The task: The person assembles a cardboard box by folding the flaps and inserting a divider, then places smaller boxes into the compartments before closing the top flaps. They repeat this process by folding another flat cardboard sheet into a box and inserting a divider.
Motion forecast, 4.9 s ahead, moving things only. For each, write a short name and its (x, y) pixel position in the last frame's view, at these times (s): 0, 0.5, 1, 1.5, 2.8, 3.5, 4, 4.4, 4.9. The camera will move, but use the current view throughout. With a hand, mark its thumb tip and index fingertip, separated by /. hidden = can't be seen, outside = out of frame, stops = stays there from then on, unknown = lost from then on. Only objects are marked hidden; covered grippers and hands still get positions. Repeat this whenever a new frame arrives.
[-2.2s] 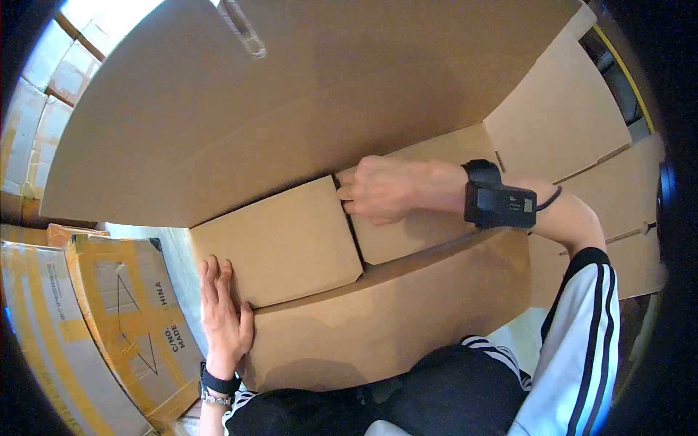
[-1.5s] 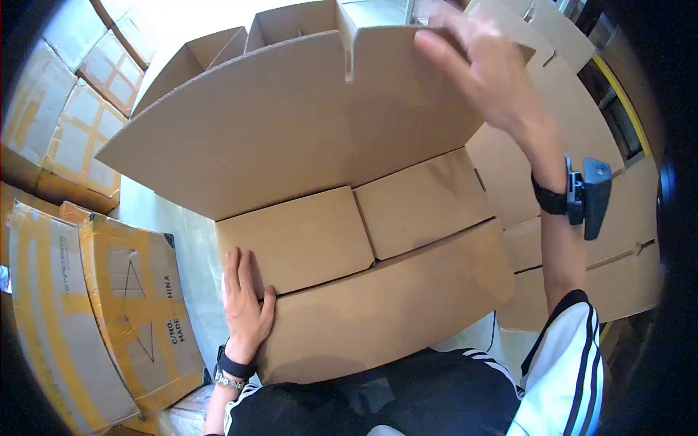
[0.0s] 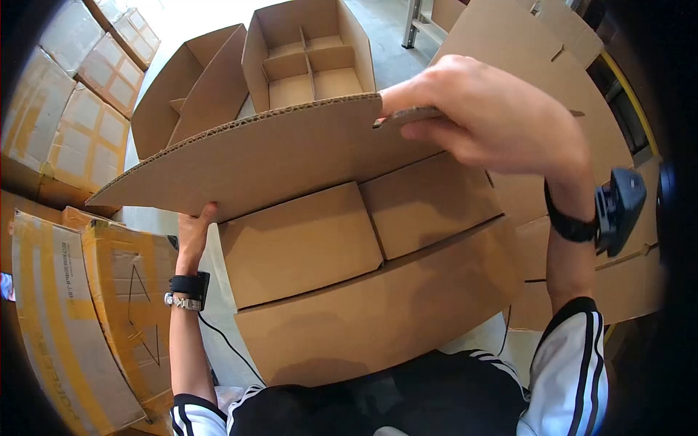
brown cardboard box with cross divider: (369, 234) (347, 244) (355, 243) (360, 238) (374, 231) (351, 243) (357, 255) (322, 245) (330, 238)
left hand: (211, 202)/(205, 192) (196, 234)/(201, 223) (247, 258)/(244, 229) (212, 286)/(238, 234) (252, 309)/(240, 241) (237, 290)/(215, 256) (244, 296)/(253, 283) (189, 253)/(200, 244) (219, 264)/(227, 264)
right hand: (412, 125)/(384, 108) (397, 228)/(376, 145) (402, 247)/(408, 175) (396, 233)/(401, 164) (464, 160)/(464, 123) (452, 123)/(466, 103) (453, 138)/(469, 122) (438, 160)/(465, 153) (428, 178)/(456, 148)

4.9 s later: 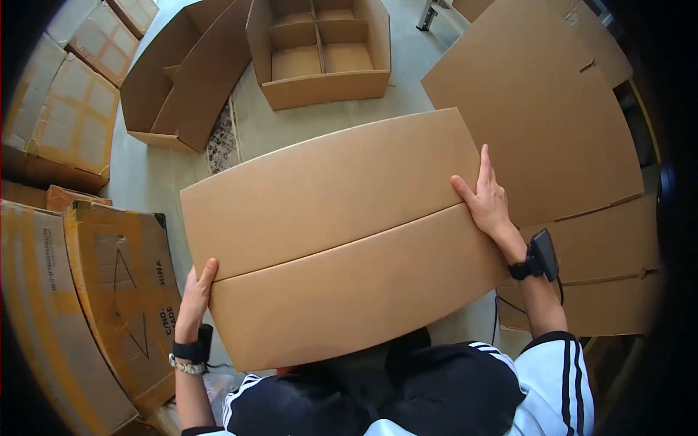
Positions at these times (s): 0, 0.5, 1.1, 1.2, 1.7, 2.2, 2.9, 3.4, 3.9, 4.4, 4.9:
brown cardboard box with cross divider: (344, 238) (357, 166) (346, 256) (344, 259) (336, 257) (335, 262) (342, 256) stops
left hand: (211, 260)/(220, 256) (161, 305)/(165, 272) (220, 321)/(219, 298) (234, 315)/(216, 288) (236, 316)/(208, 295) stops
right hand: (456, 178)/(485, 148) (580, 157)/(560, 128) (516, 202)/(522, 178) (456, 225)/(457, 190) (343, 277)/(319, 234) (304, 246)/(297, 206) (332, 272)/(327, 235) (461, 172)/(480, 140) (431, 186)/(462, 151) (446, 181)/(442, 151) (446, 197)/(436, 197)

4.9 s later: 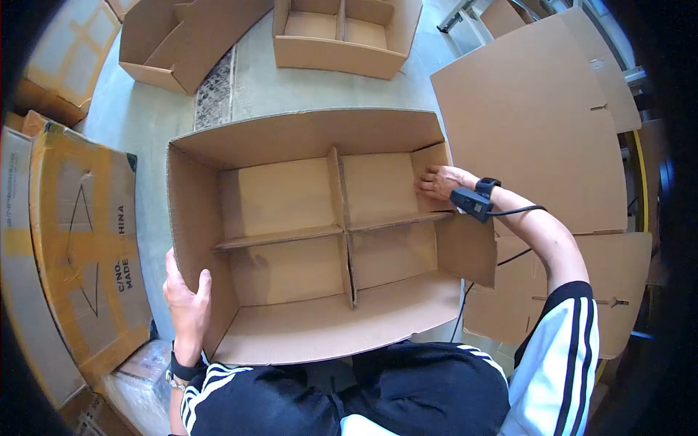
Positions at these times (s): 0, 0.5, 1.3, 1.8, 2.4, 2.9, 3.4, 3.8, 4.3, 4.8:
brown cardboard box with cross divider: (327, 232) (329, 231) (333, 237) (332, 238) (336, 241) (347, 239) (342, 239) (343, 239) (344, 240) (338, 237)
right hand: (434, 190)/(424, 188) (432, 192)/(426, 191) (441, 204)/(438, 202) (430, 175)/(426, 181) (475, 199)/(460, 179) (458, 236)/(454, 235) (457, 297)/(422, 276) (453, 287)/(421, 273) (440, 269)/(424, 257) (422, 243)/(422, 226)

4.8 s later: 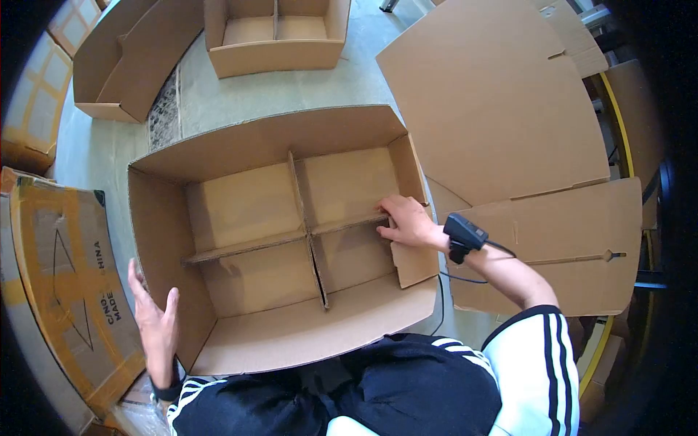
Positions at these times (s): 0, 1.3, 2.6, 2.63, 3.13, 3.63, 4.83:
brown cardboard box with cross divider: (297, 234) (289, 225) (288, 230) (289, 230) (291, 232) (282, 211) outside
left hand: (166, 291)/(130, 263) (350, 228)/(330, 230) (348, 231)/(329, 231) (348, 231)/(329, 231) (350, 231)/(331, 231) (321, 226)/(319, 214) unknown
right hand: (384, 226)/(381, 209) (385, 229)/(393, 200) (420, 256)/(400, 246) (421, 256)/(402, 246) (430, 254)/(423, 251) (432, 232)/(429, 226) unknown

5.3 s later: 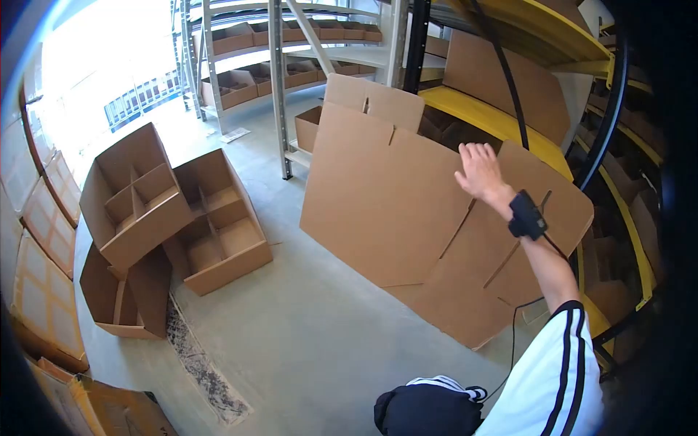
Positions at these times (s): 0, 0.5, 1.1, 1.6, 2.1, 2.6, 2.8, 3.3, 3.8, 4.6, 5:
cardboard box blank with slotted flaps: (436, 223) (403, 259) (303, 347) (164, 401) (172, 382) (215, 347) (217, 341) (220, 346) (255, 334) (258, 324) (250, 327)

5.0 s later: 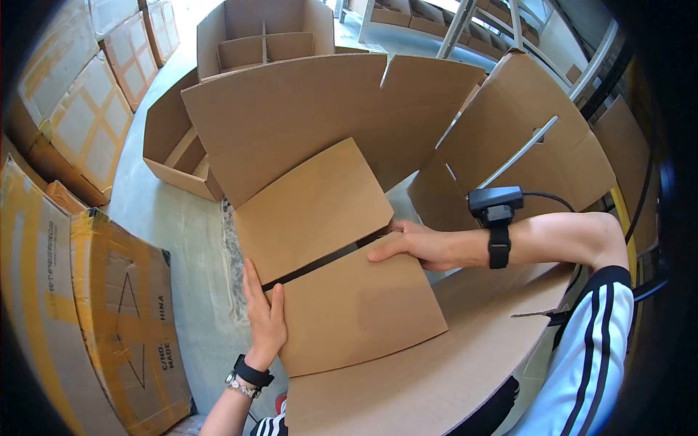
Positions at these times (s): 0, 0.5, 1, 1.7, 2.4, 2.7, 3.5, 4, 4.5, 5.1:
cardboard box blank with slotted flaps: (376, 240) (385, 249) (389, 247) (375, 252) (375, 255) (383, 249) (382, 253) (382, 252) (388, 251) (388, 250)
left hand: (280, 287)/(246, 260) (283, 289)/(248, 261) (282, 290)/(253, 261) (285, 295)/(261, 260) (285, 295)/(261, 259) (289, 296)/(265, 260) (290, 296)/(265, 260) (288, 296)/(265, 260) (298, 300)/(296, 280) (290, 302)/(293, 284)
right hand: (367, 245)/(362, 244) (390, 273)/(408, 276) (504, 113)/(516, 101) (383, 302)/(360, 270) (351, 266)/(375, 250) (405, 240)/(408, 226) (397, 246)/(386, 221) (402, 266)/(389, 223) (421, 275)/(404, 244) (427, 281)/(401, 239)

